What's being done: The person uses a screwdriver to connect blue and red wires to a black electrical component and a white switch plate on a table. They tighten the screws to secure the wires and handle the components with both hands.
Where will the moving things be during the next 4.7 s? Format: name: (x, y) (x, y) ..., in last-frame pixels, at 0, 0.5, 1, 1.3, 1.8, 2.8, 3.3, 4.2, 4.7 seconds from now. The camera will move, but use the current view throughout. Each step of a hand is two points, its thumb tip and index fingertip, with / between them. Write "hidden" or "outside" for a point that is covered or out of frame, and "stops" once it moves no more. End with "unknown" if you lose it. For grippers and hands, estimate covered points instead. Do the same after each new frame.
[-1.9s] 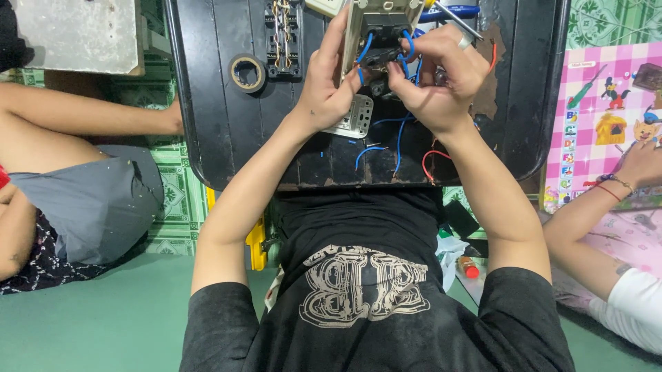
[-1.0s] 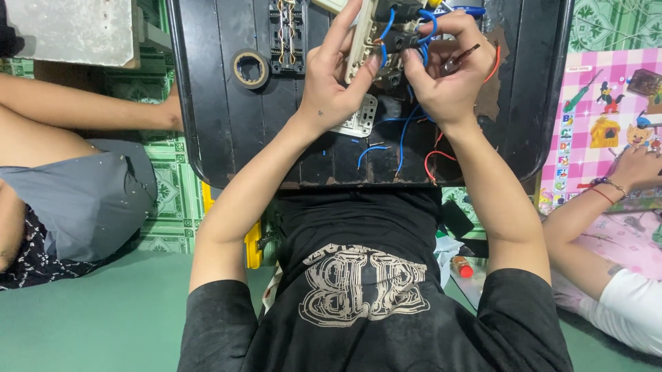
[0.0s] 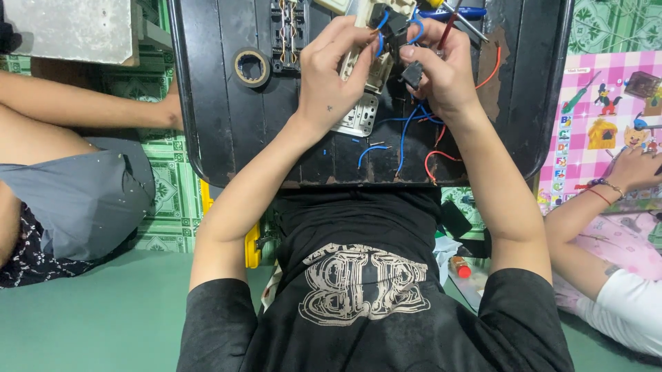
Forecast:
cream switch plate: (372, 50) (381, 57) stops
left hand: (374, 42)/(377, 40) (366, 33)/(370, 42) (352, 29)/(356, 36) (333, 37)/(351, 34) (334, 75)/(346, 73) (375, 53)/(370, 41) (383, 52)/(374, 44) (380, 45)/(375, 48) (377, 45)/(371, 27)
right hand: (403, 47)/(408, 40) (403, 43)/(407, 39) (398, 40)/(413, 50) (403, 38)/(419, 51) (403, 37)/(418, 49) (402, 41)/(417, 55) (400, 42)/(414, 55) (401, 42)/(412, 58) (393, 49)/(404, 58)

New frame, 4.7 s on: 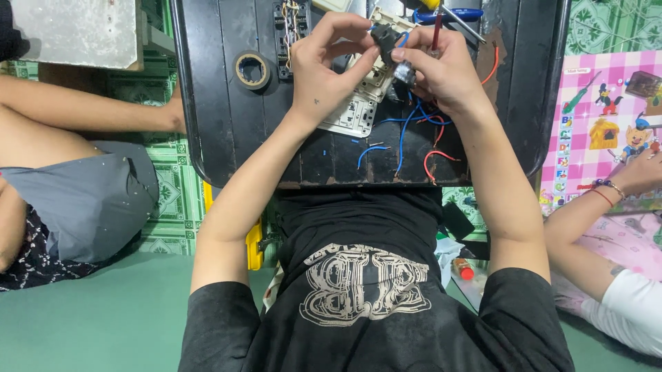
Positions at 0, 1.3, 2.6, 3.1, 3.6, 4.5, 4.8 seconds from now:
cream switch plate: (381, 64) (369, 39) (368, 51) (366, 48) (360, 45) (379, 35) (383, 34)
black switch modules with blue wires: (392, 48) (394, 36) (397, 46) (389, 44) (377, 45) (386, 47) (391, 45)
small red tester screwdriver: (437, 32) (452, 28) (456, 29) (452, 33) (436, 43) hidden hidden
left hand: (376, 47)/(369, 29) (381, 71)/(364, 20) (369, 66)/(362, 18) (379, 71)/(369, 18) (377, 58)/(361, 24) (373, 65)/(378, 21) (374, 63)/(378, 23)
right hand: (391, 51)/(403, 60) (403, 41)/(415, 54) (402, 44)/(415, 54) (400, 47)/(410, 51) (391, 51)/(400, 46) (403, 41)/(405, 29) (408, 48)/(411, 26)

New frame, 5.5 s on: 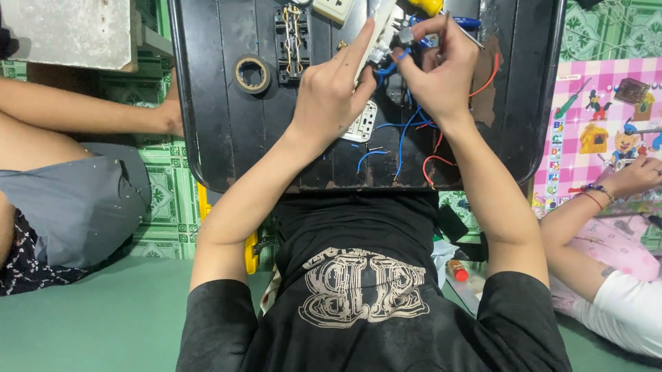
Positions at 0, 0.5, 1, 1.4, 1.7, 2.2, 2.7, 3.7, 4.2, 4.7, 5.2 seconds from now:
cream switch plate: (376, 39) (381, 46) (374, 41) (372, 45) (376, 40) (372, 59) (355, 81) stops
black switch modules with blue wires: (393, 50) (416, 43) (410, 45) (403, 45) (395, 52) (366, 98) (315, 200) (315, 200) (381, 111) (387, 129) (371, 95)
small red tester screwdriver: (439, 57) (445, 40) (453, 45) (450, 45) (450, 43) (434, 53) (471, 29) (473, 87) (406, 59) (420, 50) (413, 40)
left hand: (367, 64)/(370, 25) (358, 71)/(375, 31) (375, 64)/(372, 33) (378, 65)/(380, 29) (375, 74)/(370, 35) (359, 62)/(366, 41) (375, 183)/(402, 172) (395, 56)/(390, 52) (376, 67)/(380, 56) (367, 48)/(382, 35) (366, 31)/(376, 12)
right hand: (398, 46)/(416, 43) (394, 45)/(416, 45) (407, 38)/(412, 38) (404, 38)/(411, 35) (405, 38)/(411, 37) (402, 60)/(407, 50) (466, 57)/(477, 27) (473, 110)/(471, 74) (393, 69)/(393, 54) (411, 59)/(406, 33) (419, 41)/(402, 30)

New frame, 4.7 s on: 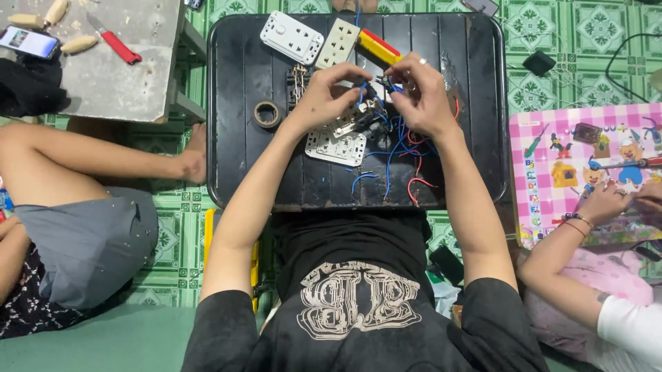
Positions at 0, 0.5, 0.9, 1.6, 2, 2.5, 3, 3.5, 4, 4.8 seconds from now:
black switch modules with blue wires: (374, 95) (364, 78) (351, 74) (353, 73) (360, 75) (363, 74) (363, 75) (353, 67) (362, 69) (356, 65)
small red tester screwdriver: (401, 89) (396, 84) (383, 97) (389, 85) (401, 96) (406, 90) (405, 74) (399, 76) (403, 76) (405, 63)
left hand: (362, 88)/(373, 79) (361, 76)/(368, 64) (362, 80)/(361, 71) (360, 90)/(362, 71) (367, 98)/(363, 73) (365, 93)/(367, 75) (370, 97)/(367, 79) (355, 72)/(360, 57) (380, 115)/(372, 54) (344, 66)/(342, 34)
right hand: (395, 96)/(390, 78) (400, 84)/(388, 76) (388, 97)/(378, 94) (394, 92)/(392, 86) (371, 100)/(382, 94) (378, 91)/(382, 92) (379, 95)/(385, 83) (385, 104)/(380, 91) (376, 94)/(385, 94) (405, 73)/(392, 66)

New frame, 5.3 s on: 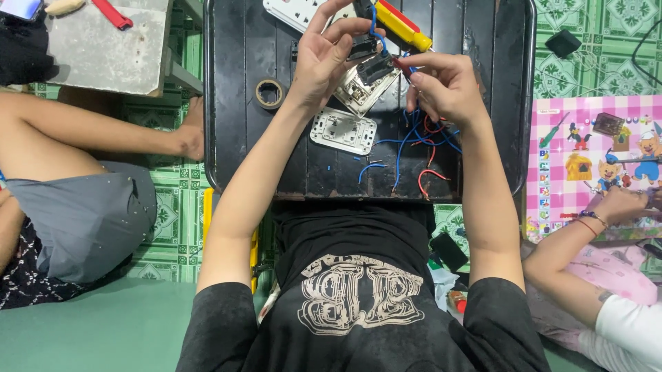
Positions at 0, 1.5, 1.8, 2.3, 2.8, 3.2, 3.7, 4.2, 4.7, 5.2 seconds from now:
black switch modules with blue wires: (369, 50) (367, 49) (367, 48) (366, 47) (366, 47) (365, 44) (363, 43) (358, 38) stops
small red tester screwdriver: (405, 67) (400, 70) (399, 67) (401, 68) (402, 63) (401, 61) stops
left hand: (350, 43)/outside (374, 51)/(375, 16) (372, 50)/(373, 15) (370, 46)/(369, 10) (369, 47)/(371, 14) (368, 44)/(366, 11) (367, 42)/(364, 9) (360, 39)/(358, 4) stops
right hand: (410, 75)/(398, 65) (404, 74)/(392, 70) (403, 72)/(389, 66) (386, 72)/(388, 57) (407, 63)/(393, 61) (411, 60)/(393, 58) (411, 61)/(398, 52) (406, 64)/(406, 42) (411, 58)/(416, 35) (413, 56)/(408, 43)

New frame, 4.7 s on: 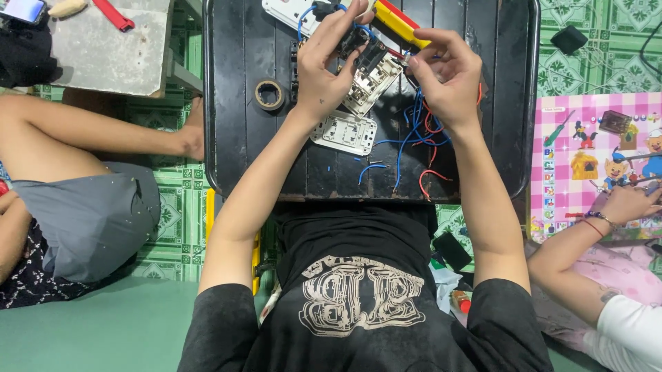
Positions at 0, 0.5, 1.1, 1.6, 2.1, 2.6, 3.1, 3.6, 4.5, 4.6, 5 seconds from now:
black switch modules with blue wires: (357, 37) (358, 37) (355, 37) (355, 39) (376, 59) (396, 70) (440, 73) (435, 88) (409, 74) (408, 75) (404, 65)
small red tester screwdriver: (399, 56) (399, 56) (397, 61) (401, 61) (466, 16) (431, 47) (477, 21) (449, 27) (420, 58) stops
left hand: (359, 41)/(356, 6) (360, 40)/(358, 5) (354, 43)/(350, 7) (353, 51)/(350, 5) (374, 68)/(384, 28) (377, 110)/(423, 98) (389, 98)/(413, 73) (393, 116)/(407, 112) (389, 75)/(401, 62) (384, 74)/(400, 63) (376, 70)/(393, 54)
right hand: (411, 57)/(416, 34) (413, 56)/(408, 43) (394, 67)/(398, 52) (412, 70)/(405, 60) (464, 35)/(461, 18) (401, 74)/(405, 58) (470, 37)/(467, 49) (440, 40)/(433, 57) (402, 75)/(415, 65) (404, 77)/(416, 65) (411, 65)/(422, 54)

